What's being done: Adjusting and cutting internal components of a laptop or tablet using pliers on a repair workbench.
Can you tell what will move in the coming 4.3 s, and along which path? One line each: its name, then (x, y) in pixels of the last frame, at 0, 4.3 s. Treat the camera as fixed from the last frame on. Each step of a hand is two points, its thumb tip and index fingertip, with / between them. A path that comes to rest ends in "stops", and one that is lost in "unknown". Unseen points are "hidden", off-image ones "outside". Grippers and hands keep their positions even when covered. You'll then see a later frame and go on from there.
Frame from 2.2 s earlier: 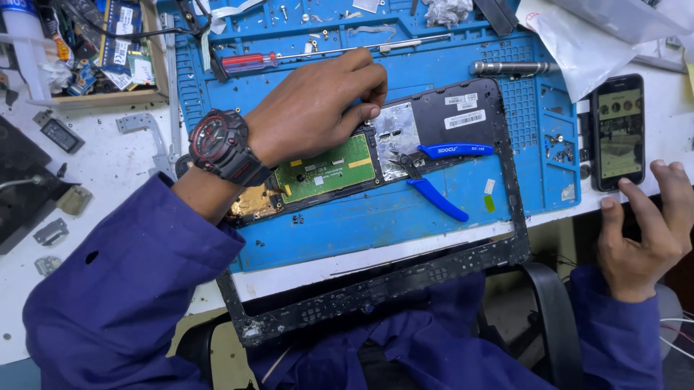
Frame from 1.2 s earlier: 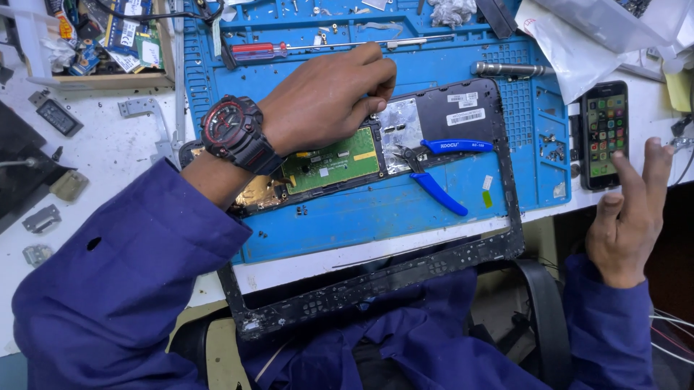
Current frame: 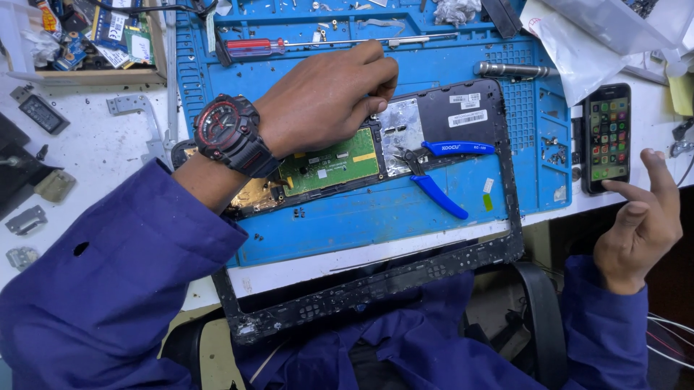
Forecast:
left hand: (383, 100)/(387, 95) outside
right hand: (638, 206)/(611, 178) outside

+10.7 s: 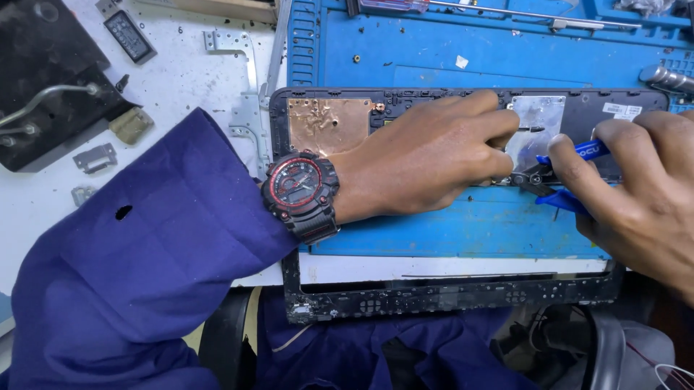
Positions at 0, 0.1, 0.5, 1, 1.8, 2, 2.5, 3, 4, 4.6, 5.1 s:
blue-handled cutting pliers: (562, 179) (560, 179) (553, 182) (561, 176) (545, 190) (547, 187) (551, 186) (550, 187) (571, 190) (565, 197) (562, 194)
black laptop palmrest frame: (483, 157) (480, 158) (473, 154) (479, 151) (479, 152) (484, 150) (485, 145) (490, 148) (510, 142) (519, 157) (532, 163)
left hand: (494, 159)/(484, 171) (495, 159)/(488, 169) (487, 153)/(482, 170) (492, 153)/(478, 169) (493, 156)/(478, 171) (504, 156)/(486, 166) (500, 149)/(488, 164) (506, 152)/(497, 165) (504, 158)/(524, 166) (511, 170)/(514, 184) (511, 180)/(532, 188)
right hand: (602, 185)/(565, 145) (594, 184)/(565, 146) (578, 190)/(562, 149) (571, 181)/(564, 147) (558, 197)/(570, 163) (583, 181)/(581, 166) (565, 192)/(566, 160) (565, 191)/(584, 179) (586, 205)/(601, 169) (560, 213)/(596, 185) (554, 211)/(590, 181)

